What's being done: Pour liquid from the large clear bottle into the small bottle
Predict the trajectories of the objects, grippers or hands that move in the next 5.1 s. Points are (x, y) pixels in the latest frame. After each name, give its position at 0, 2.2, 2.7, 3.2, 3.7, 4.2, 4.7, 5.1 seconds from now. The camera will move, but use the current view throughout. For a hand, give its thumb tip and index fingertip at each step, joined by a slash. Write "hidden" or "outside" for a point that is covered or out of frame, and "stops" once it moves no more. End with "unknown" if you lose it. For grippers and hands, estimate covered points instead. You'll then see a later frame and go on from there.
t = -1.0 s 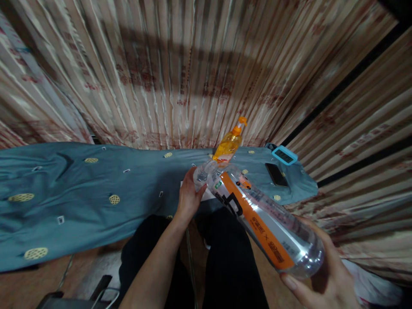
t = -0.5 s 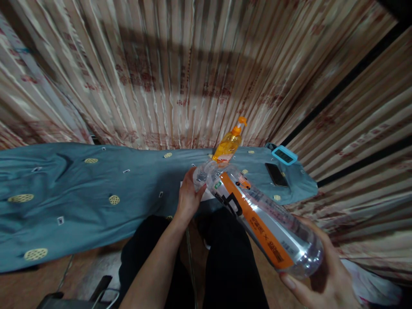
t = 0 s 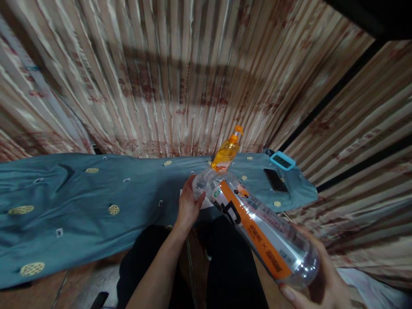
right hand: (280, 269)/(292, 230) (284, 270)/(294, 230) (276, 273)/(292, 230) (275, 272)/(292, 231) (278, 270)/(289, 231) (280, 272)/(290, 232) (273, 273)/(290, 232) (273, 271)/(291, 232)

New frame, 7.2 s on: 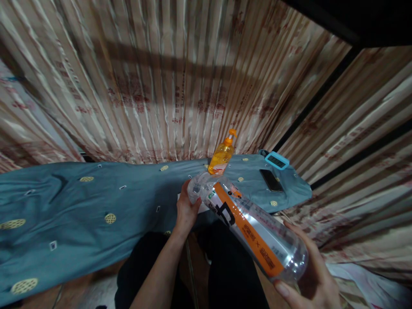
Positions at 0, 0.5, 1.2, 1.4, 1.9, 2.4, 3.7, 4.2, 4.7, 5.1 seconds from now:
right hand: (273, 270)/(287, 230) (274, 267)/(288, 227) (273, 265)/(285, 225) (273, 264)/(286, 224) (269, 265)/(285, 225) (271, 264)/(284, 224) (272, 262)/(284, 224) (273, 264)/(286, 224) (266, 265)/(284, 223) (268, 266)/(283, 224)

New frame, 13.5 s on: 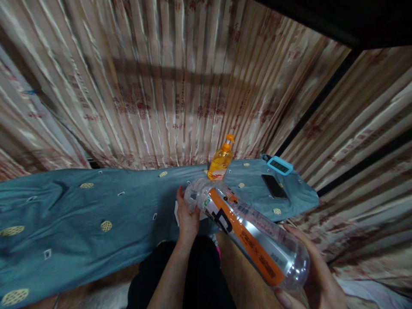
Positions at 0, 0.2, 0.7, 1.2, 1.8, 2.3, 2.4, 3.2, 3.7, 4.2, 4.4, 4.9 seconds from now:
large clear bottle with orange label: (251, 235) (250, 235) (248, 235) (245, 235) (244, 235) (244, 235) (243, 235) (242, 237) (240, 235) stops
right hand: (278, 275)/(286, 231) (272, 279)/(283, 231) (271, 278)/(284, 231) (266, 279)/(279, 230) (266, 279)/(280, 230) (269, 278)/(281, 230) (265, 277)/(278, 230) (271, 289)/(278, 237) (271, 289)/(278, 237) (272, 278)/(275, 233) (271, 278)/(276, 232) (267, 286)/(275, 236)

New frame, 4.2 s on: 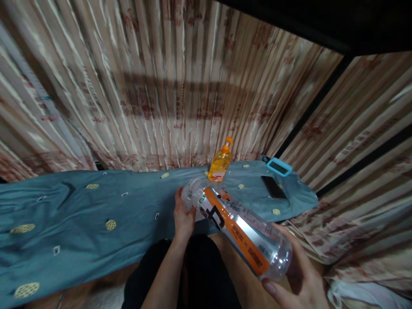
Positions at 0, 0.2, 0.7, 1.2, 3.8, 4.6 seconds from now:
right hand: (265, 268)/(270, 229) (264, 268)/(271, 228) (260, 276)/(270, 232) (261, 277)/(269, 232) unknown

